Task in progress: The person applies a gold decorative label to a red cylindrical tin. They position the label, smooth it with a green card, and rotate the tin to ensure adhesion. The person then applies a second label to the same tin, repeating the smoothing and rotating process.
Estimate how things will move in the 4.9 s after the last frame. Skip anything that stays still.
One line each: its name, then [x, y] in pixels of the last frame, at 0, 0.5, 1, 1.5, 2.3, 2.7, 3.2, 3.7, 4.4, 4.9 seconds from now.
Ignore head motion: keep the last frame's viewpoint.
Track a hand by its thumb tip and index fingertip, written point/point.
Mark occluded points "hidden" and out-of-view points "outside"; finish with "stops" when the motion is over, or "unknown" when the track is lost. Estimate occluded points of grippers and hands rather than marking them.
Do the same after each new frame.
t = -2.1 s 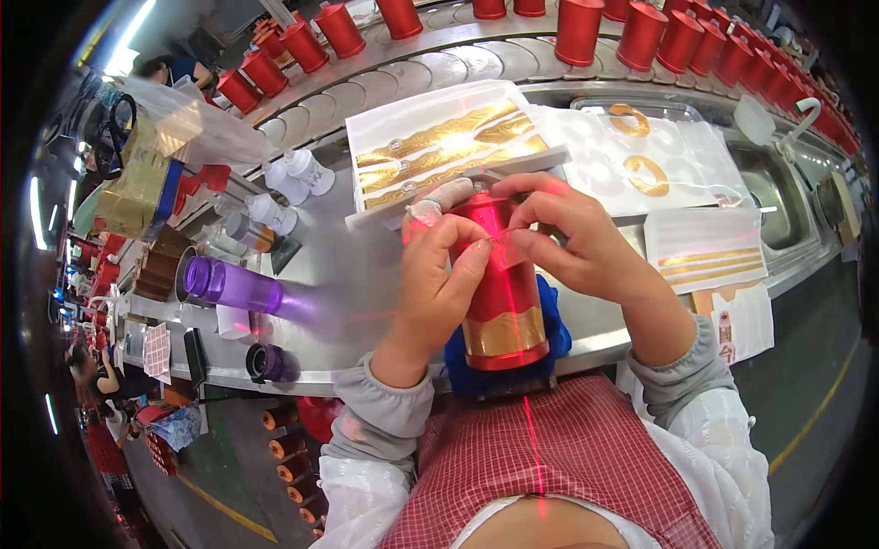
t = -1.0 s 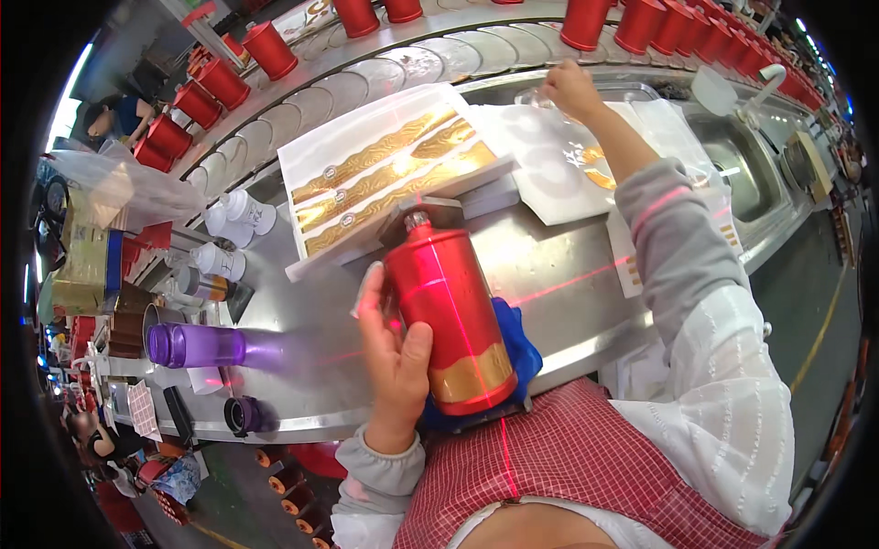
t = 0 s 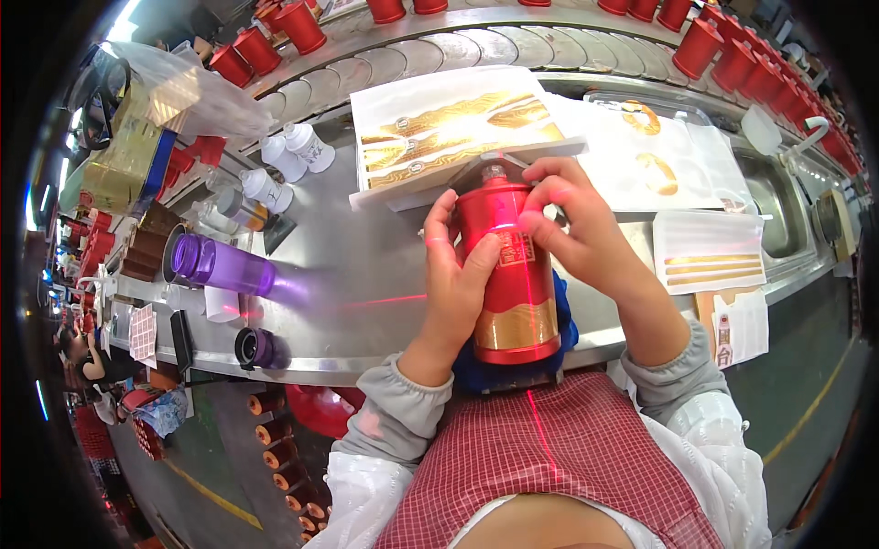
green smoothing card: hidden hidden [559, 235] [561, 234] [558, 236] [558, 234] [557, 237] [555, 237] [555, 231] [501, 283]
left hand: [492, 238]/[453, 197] [493, 235]/[460, 192] [499, 248]/[460, 197] [496, 250]/[458, 199] [498, 239]/[461, 195] [489, 232]/[467, 196] [500, 233]/[465, 194] [488, 223]/[468, 196] [487, 216]/[466, 196] [431, 218]/[436, 185]
right hand: [519, 230]/[531, 214] [524, 229]/[540, 224] [520, 247]/[544, 224] [522, 255]/[543, 226] [521, 257]/[544, 224] [519, 248]/[544, 223] [515, 257]/[544, 223] [518, 249]/[545, 223] [523, 243]/[542, 213] [527, 280]/[517, 274]

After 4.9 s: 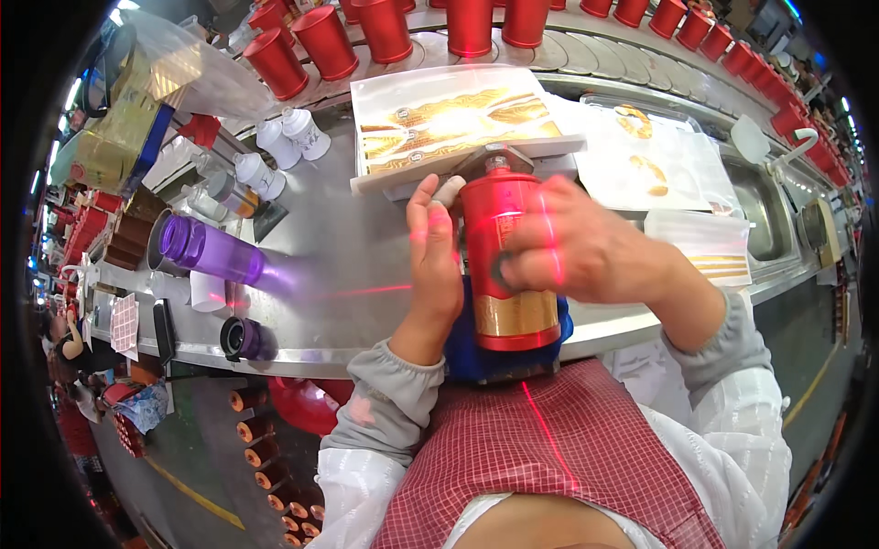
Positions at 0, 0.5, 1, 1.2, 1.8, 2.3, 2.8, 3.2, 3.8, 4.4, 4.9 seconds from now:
red cylindrical tin: [508, 258] [510, 257] [506, 257] [499, 254] [504, 256] [508, 261] [509, 260] [502, 261] [479, 258] [479, 254] [509, 257]
green smoothing card: [503, 270] [581, 191] [554, 228] [587, 237] [652, 258] [586, 233] [569, 228] [618, 184] hidden hidden [688, 277]
thin gold strip label: [714, 274] [714, 274] [714, 274] [714, 274] [714, 274] [714, 274] [714, 274] [714, 274] [714, 274] [714, 278] [668, 299]
left hand: [433, 204]/[436, 174] [532, 302]/[534, 239] [514, 349]/[473, 284] [501, 339]/[448, 271] [505, 344]/[458, 279] [511, 366]/[477, 289] [489, 274]/[445, 215] [486, 226]/[444, 176] [438, 234]/[427, 204] [435, 264]/[430, 231] [526, 348]/[472, 274]
right hand: [529, 268]/[520, 261] [578, 204]/[578, 184] [562, 254]/[564, 231] [688, 253]/[683, 226] [660, 274]/[654, 236] [586, 216]/[576, 196] [569, 211]/[565, 184] [627, 195]/[616, 170] [685, 296]/[685, 288] [686, 288]/[689, 277] [665, 309]/[670, 307]

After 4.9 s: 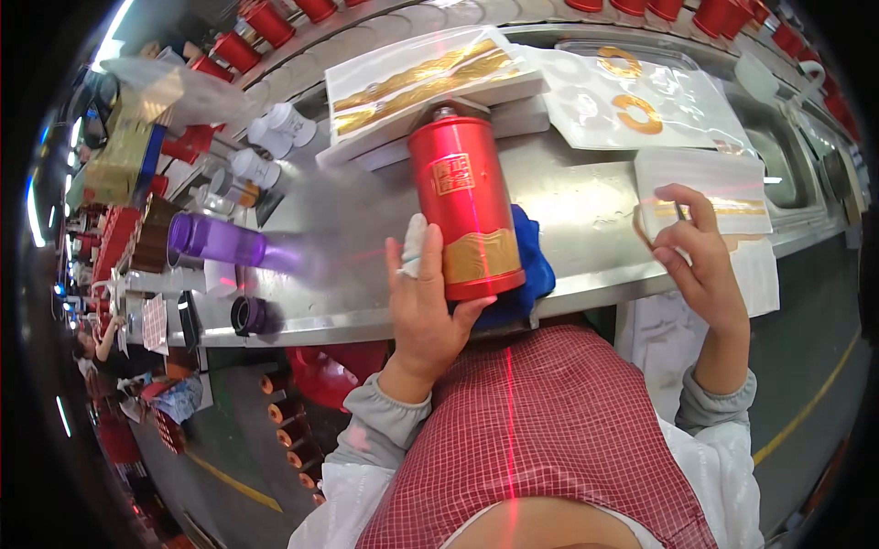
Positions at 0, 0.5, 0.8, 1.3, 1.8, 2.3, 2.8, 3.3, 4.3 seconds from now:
green smoothing card: [681, 214] [594, 227] hidden hidden hidden [550, 230] [556, 230] [562, 233] [554, 233]
thin gold strip label: [643, 233] [533, 276] [525, 292] [509, 319] [458, 296] [469, 295] [469, 295] [466, 295] [473, 293]
left hand: [497, 300]/[428, 227] [488, 289]/[429, 231] [479, 289]/[419, 231] [505, 308]/[487, 290] [433, 292]/[423, 273] [459, 277]/[433, 239] [458, 274]/[433, 235] [455, 274]/[429, 233] [460, 282]/[423, 238]
right hand: [659, 253]/[664, 250] [579, 291]/[582, 281] [553, 297]/[553, 284] [533, 312]/[538, 300] [526, 286]/[536, 280] [533, 286]/[546, 275] [541, 281]/[555, 273] stops

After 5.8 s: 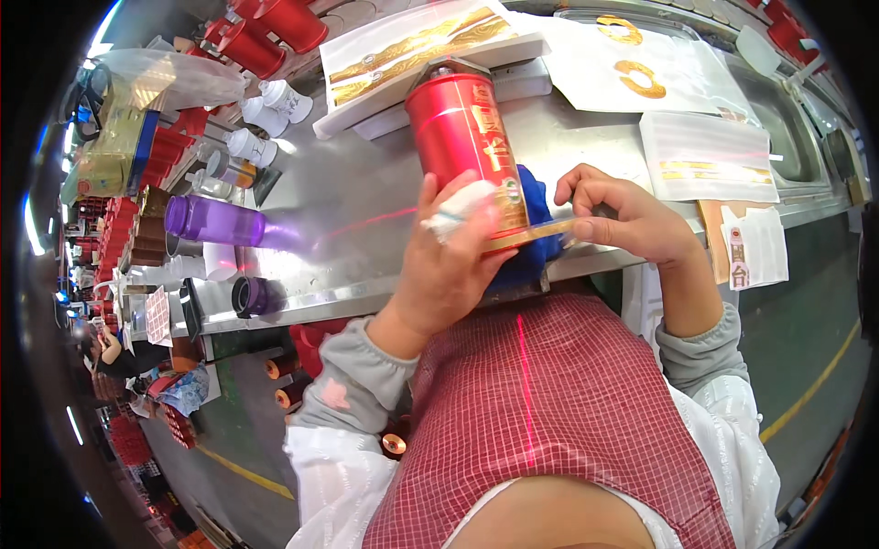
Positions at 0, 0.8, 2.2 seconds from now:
thin gold strip label: [533, 233] [554, 226] [539, 227]
left hand: [503, 248]/[503, 226] [512, 264]/[523, 248] [480, 274]/[500, 271]
right hand: [576, 231]/[590, 230] [588, 215]/[595, 229] [591, 209]/[600, 220]

